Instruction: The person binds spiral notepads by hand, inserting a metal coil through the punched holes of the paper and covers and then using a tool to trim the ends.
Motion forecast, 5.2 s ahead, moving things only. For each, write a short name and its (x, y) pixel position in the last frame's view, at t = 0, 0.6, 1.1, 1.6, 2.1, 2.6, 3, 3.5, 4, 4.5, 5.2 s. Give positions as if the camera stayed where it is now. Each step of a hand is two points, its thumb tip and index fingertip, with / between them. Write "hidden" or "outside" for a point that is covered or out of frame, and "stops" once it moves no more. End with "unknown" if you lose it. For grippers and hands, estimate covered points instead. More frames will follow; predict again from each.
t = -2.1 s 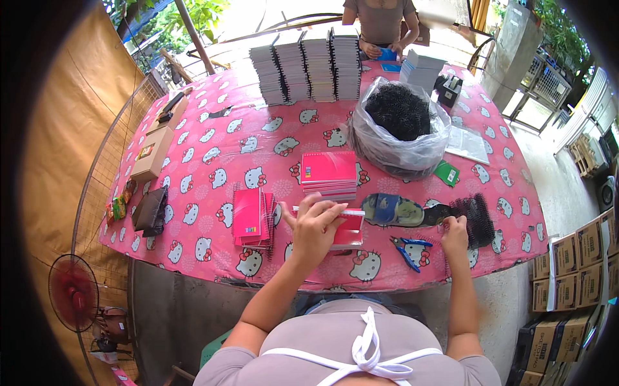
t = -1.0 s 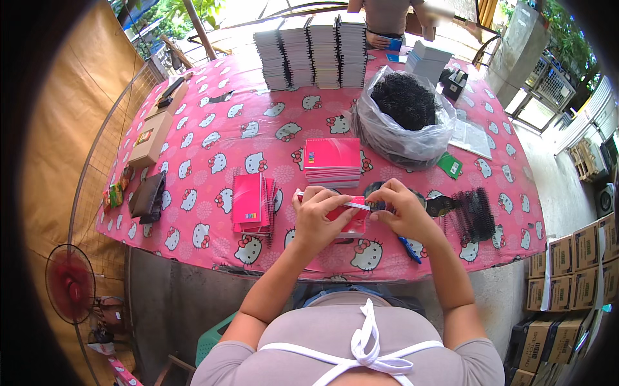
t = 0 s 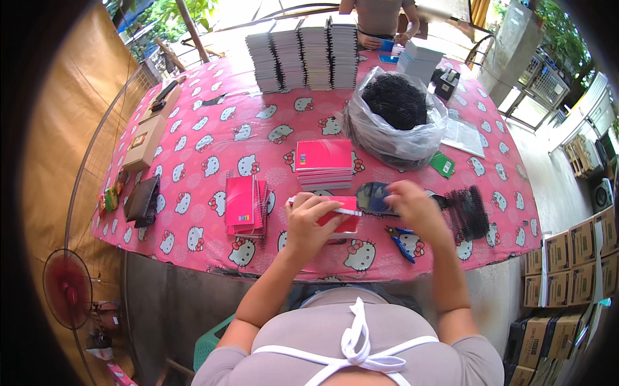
camouflage slipper with blue strap: (377, 198) (386, 192) (405, 196) (365, 183) (379, 177) (393, 203) stops
blue-handled pliers: (401, 240) (401, 240) (401, 240) (401, 240) (401, 240) (395, 239) (363, 241) (364, 249) (412, 237) stops
stack of pink spiral notepads: (246, 207) (246, 207) (246, 207) (246, 207) (246, 207) (246, 207) (246, 207) (246, 207) (246, 207) (253, 185) (263, 196)
pink notepad: (334, 211) (337, 209) (347, 210) (339, 209) (346, 213) (329, 202) (332, 204) (338, 209) (251, 205) (258, 185) hidden
black spiral coil: (378, 214) (383, 218) (391, 223) (357, 209) (353, 205) (346, 210) (345, 210) (354, 217) (259, 201) hidden hidden
left hand: (344, 219)/(338, 207) (347, 215)/(340, 201) (356, 219)/(350, 203) (334, 208)/(330, 190) (318, 206)/(320, 193) (336, 232)/(337, 226) (344, 227)/(327, 224) (346, 234)/(340, 227) (246, 172)/(238, 164) (240, 174)/(229, 158) (257, 204)/(273, 191)
right hand: (390, 198)/(396, 194) (400, 211)/(405, 199) (398, 207)/(399, 194) (393, 191)/(389, 176) (401, 189)/(404, 174) (397, 244)/(409, 227) (368, 250)/(375, 228) (368, 250)/(361, 245) (407, 240)/(417, 225) (249, 194)/(280, 179) (242, 217)/(285, 194)

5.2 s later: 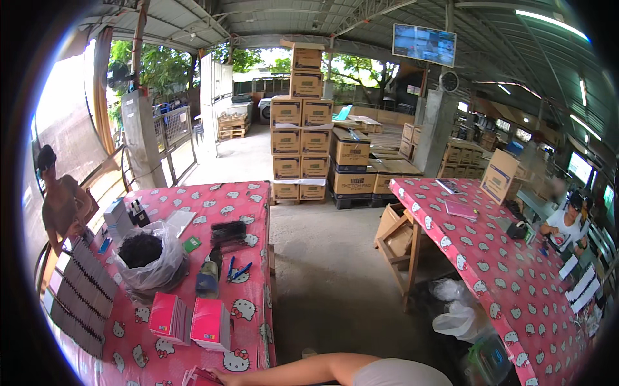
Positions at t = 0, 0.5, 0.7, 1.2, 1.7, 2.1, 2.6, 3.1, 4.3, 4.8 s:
stack of pink spiral notepads: (200, 377) (262, 372) (258, 373) (262, 371) (260, 371) (268, 375) outside outside outside outside
pink notepad: (207, 319) (207, 319) (207, 319) (207, 319) (207, 319) (207, 319) (207, 319) (207, 319) (213, 301) (213, 302)
left hand: (206, 381)/(198, 376) (259, 384)/(224, 350) outside/(228, 353) outside/(230, 351) outside/(234, 354) outside/(256, 361) outside outside (218, 300)/(212, 299) (219, 301)/(211, 296)
right hand: outside/(202, 366) outside/(258, 350) outside/(263, 349) outside/(267, 346) outside/(264, 354) (277, 384)/(264, 371) outside/(224, 370) (225, 292)/(221, 283) (219, 279)/(212, 277) (217, 279)/(213, 281)

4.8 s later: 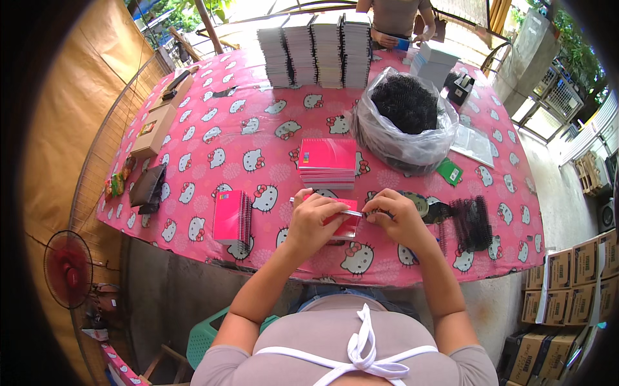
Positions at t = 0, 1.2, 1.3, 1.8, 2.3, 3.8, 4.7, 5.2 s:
camouflage slipper with blue strap: (416, 204) (416, 204) (416, 204) (394, 199) (381, 192) (396, 182) (370, 193) (370, 193)
blue-handled pliers: (414, 256) (414, 256) (414, 256) (414, 256) (414, 256) (414, 256) (333, 242) (382, 243)
pink notepad: (336, 212) (335, 213) (335, 213) (338, 215) (342, 209) (340, 213) (319, 208) (230, 214)
black spiral coil: (377, 214) (374, 212) (372, 213) (384, 221) (385, 219) (349, 203) (340, 214) (217, 211)
left hand: (343, 218)/(345, 208) (348, 217)/(344, 207) (348, 217)/(344, 206) (344, 224)/(341, 211) (355, 216)/(350, 200) (323, 211)/(324, 198) (328, 235)/(326, 227) (216, 226)/(218, 233)
right hand: (374, 213)/(368, 208) (361, 209)/(366, 206) (359, 212)/(364, 208) (414, 214)/(415, 197) (387, 205)/(384, 183) (405, 202)/(411, 184) (341, 251)/(343, 242) (380, 246)/(392, 232)

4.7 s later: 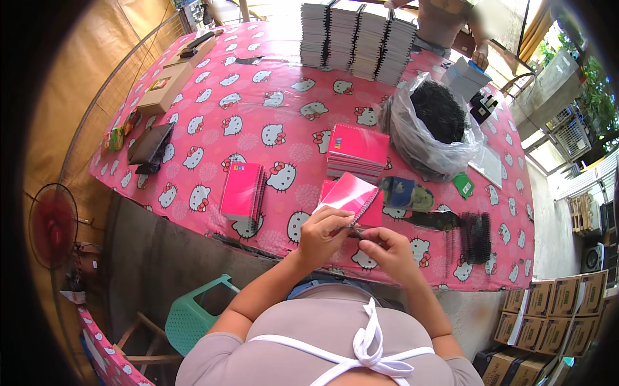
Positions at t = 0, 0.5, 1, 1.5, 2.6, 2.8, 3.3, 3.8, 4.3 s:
camouflage slipper with blue strap: (406, 196) (406, 196) (406, 196) (406, 196) (406, 196) (406, 196) (406, 196) (418, 185) (433, 196)
blue-handled pliers: (360, 234) (397, 242) (398, 248) stops
pink notepad: (348, 198) (243, 188) (238, 189) stops
pink notepad: (328, 190) (328, 190) (328, 190) (328, 190) (382, 190) (383, 187) (382, 188) (382, 201) (384, 201)
black spiral coil: (366, 207) (227, 183) (223, 187) hidden hidden hidden hidden hidden hidden
black spiral coil: hidden hidden (451, 237) (448, 239) (408, 205) (409, 201) (399, 204) (405, 222) (392, 210)
left hand: (349, 226)/(351, 218) (224, 199)/(224, 206) (219, 202)/(216, 207) (332, 188)/(331, 173) (369, 194)/(367, 186) (371, 193)/(367, 185) (371, 198)/(366, 189) (371, 213)/(367, 200) (370, 208)/(374, 187)
right hand: (362, 244)/(362, 235) (389, 244)/(403, 232) (446, 233)/(458, 230) (452, 234)/(455, 230) (398, 207)/(399, 198) (398, 204)/(397, 194) (396, 200)/(398, 192) (416, 203)/(423, 191) (414, 206)/(418, 195)

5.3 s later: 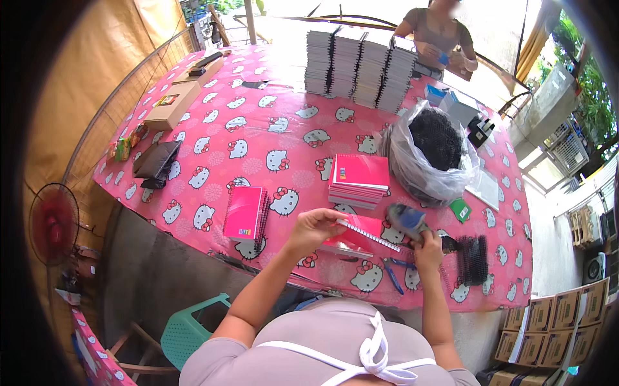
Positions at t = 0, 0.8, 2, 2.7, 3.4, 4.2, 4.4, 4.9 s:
pink notepad: (364, 234) (348, 230) (366, 230) (308, 197) (246, 212) stops
black spiral coil: (369, 236) (353, 226) (374, 235) (309, 192) (258, 214) (258, 215) hidden hidden
left hand: (340, 228)/(344, 214) (346, 229)/(349, 217) (357, 255)/(360, 243) (279, 193)/(278, 183) (257, 185)/(260, 182) (241, 187)/(229, 183) (235, 188)/(227, 187) (224, 211)/(227, 210)
right hand: (415, 235)/(423, 225) (351, 241)/(361, 225) (384, 284)/(394, 265) (400, 282)/(412, 268) unknown

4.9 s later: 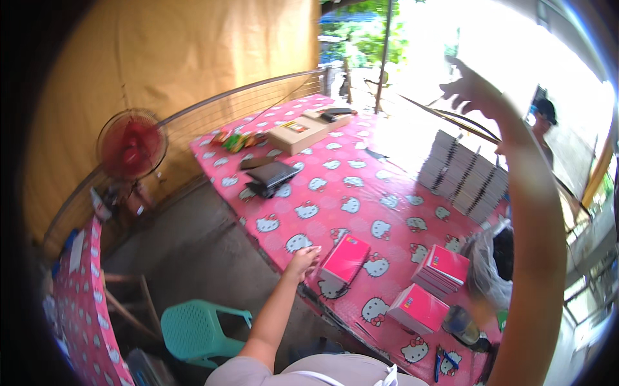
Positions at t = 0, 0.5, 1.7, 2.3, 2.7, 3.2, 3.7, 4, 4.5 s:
pink notepad: (421, 308) (421, 308) (421, 308) (421, 308) (432, 306) (445, 305) (443, 306) (441, 305) (438, 310)
black spiral coil: hidden hidden hidden (483, 346) (467, 331) (447, 335) (463, 318) (457, 320) (456, 321)
left hand: (321, 248)/(321, 249) (318, 250)/(319, 253) (487, 101)/(486, 90) (444, 311)/(444, 306) (443, 311)/(444, 304) (445, 314)/(449, 308) (440, 315)/(446, 308) (440, 312)/(444, 305) (438, 315)/(440, 305)
right hand: (444, 85)/(449, 61) (446, 82)/(455, 59) (472, 356)/(476, 354) (475, 346)/(478, 343) (461, 330)/(465, 321) (438, 340)/(453, 311) (453, 319)/(458, 310) (451, 319)/(451, 314) (445, 320)/(454, 311)

